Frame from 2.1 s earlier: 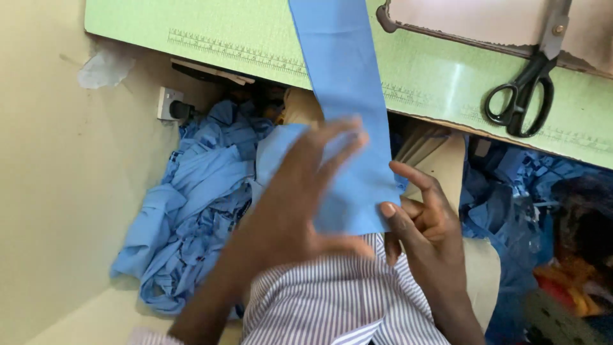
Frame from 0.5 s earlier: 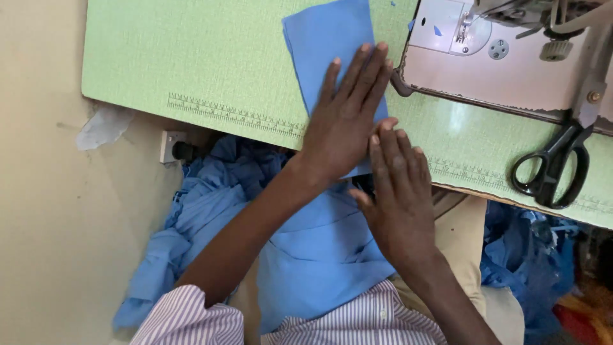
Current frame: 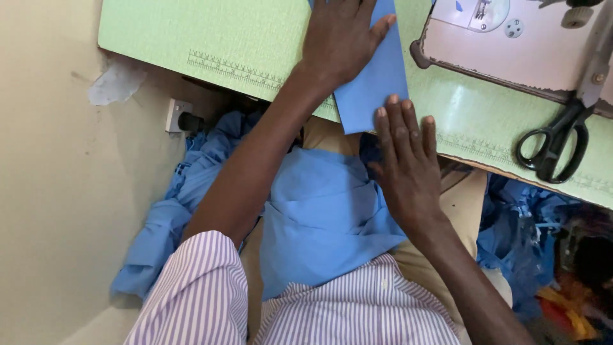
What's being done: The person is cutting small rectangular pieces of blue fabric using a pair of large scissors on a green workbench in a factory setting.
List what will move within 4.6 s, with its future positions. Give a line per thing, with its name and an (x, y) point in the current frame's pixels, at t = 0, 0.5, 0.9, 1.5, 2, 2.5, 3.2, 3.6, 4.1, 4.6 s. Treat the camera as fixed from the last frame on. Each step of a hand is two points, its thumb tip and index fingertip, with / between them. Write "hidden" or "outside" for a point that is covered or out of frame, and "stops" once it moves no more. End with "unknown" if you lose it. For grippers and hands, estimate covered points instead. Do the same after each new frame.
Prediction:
blue rectangular fabric piece: (364, 53) (393, 54) (385, 66) (356, 71) (355, 76) (351, 74) (428, 81) (438, 87) (431, 91) (422, 89)
large black-handled scissors: (579, 105) (579, 105) (579, 105) (579, 105) (579, 105) (579, 105) (579, 105) (554, 145) (400, 217) (389, 187)
right hand: (367, 157)/(381, 109) (421, 142)/(417, 119) (468, 128)/(452, 117) (440, 125)/(416, 115) (436, 118)/(411, 113) (429, 117)/(407, 113) (542, 142)/(535, 134) (524, 186)/(514, 188) (387, 255)/(386, 269) (382, 229)/(382, 241)

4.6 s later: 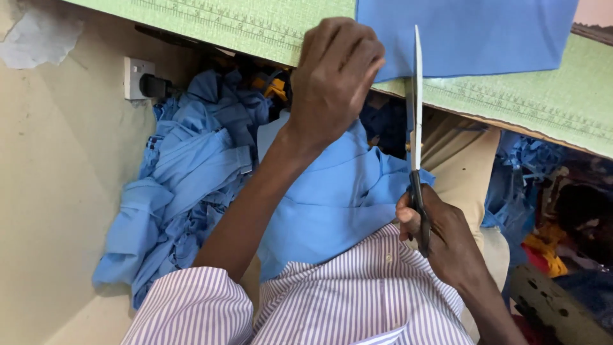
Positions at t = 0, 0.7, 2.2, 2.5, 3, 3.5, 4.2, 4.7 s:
blue rectangular fabric piece: (465, 34) (463, 22) (371, 3) (357, 14) (359, 16) (367, 31) (357, 53) (361, 62)
large black-handled scissors: (416, 163) (412, 129) (436, 226) (416, 176) (417, 163) (414, 145) (398, 122) (401, 115)
left hand: (387, 50)/(378, 55) (384, 53)/(376, 58) outside (394, 40)/outside (395, 44)/outside outside (369, 18)/outside (370, 31)/outside
right hand: (400, 208)/(398, 218) (397, 177)/(402, 198) (448, 242)/(418, 273) (386, 225)/(417, 230) (388, 216)/(419, 217) (383, 203)/(420, 210) (369, 187)/(405, 184) (373, 177)/(405, 179)

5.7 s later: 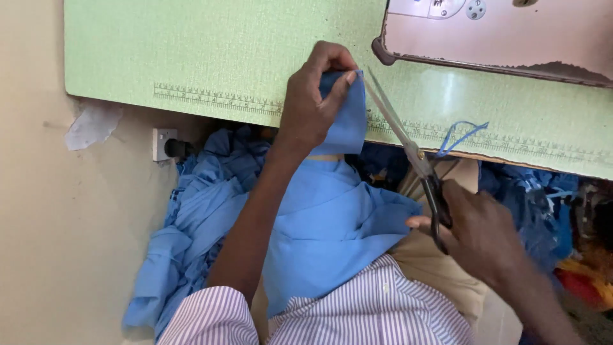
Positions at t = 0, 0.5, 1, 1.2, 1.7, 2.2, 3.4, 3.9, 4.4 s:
blue rectangular fabric piece: (342, 115) (342, 112) (318, 35) (319, 28) outside outside hidden hidden hidden
large black-handled scissors: (422, 168) (433, 152) (572, 77) (568, 82) stops
blue rectangular fabric piece: hidden hidden hidden hidden hidden hidden (366, 277) (347, 149) (348, 157)
left hand: (352, 71)/(350, 62) (348, 67)/(318, 15) (312, 96)/(310, 76) (310, 92)/(308, 90) outside outside (308, 260)/(313, 241) (301, 101)/(276, 75) unknown
right hand: (412, 224)/(444, 209) (427, 205)/(464, 202) (532, 136)/(567, 122) (384, 133)/(396, 101) outside outside (417, 283)/(417, 271) (396, 226)/(387, 207) (391, 263)/(401, 225)

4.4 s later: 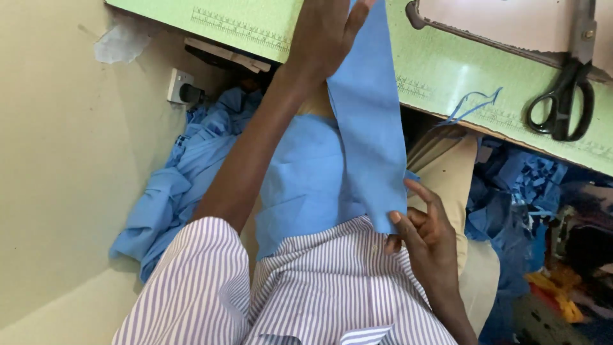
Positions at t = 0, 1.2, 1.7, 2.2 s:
blue rectangular fabric piece: (369, 110) (358, 33) (360, 39) (344, 23)
right hand: (392, 212)/(405, 183) (382, 109)/(392, 85) (380, 95)/(402, 72) (433, 83)/(439, 78)

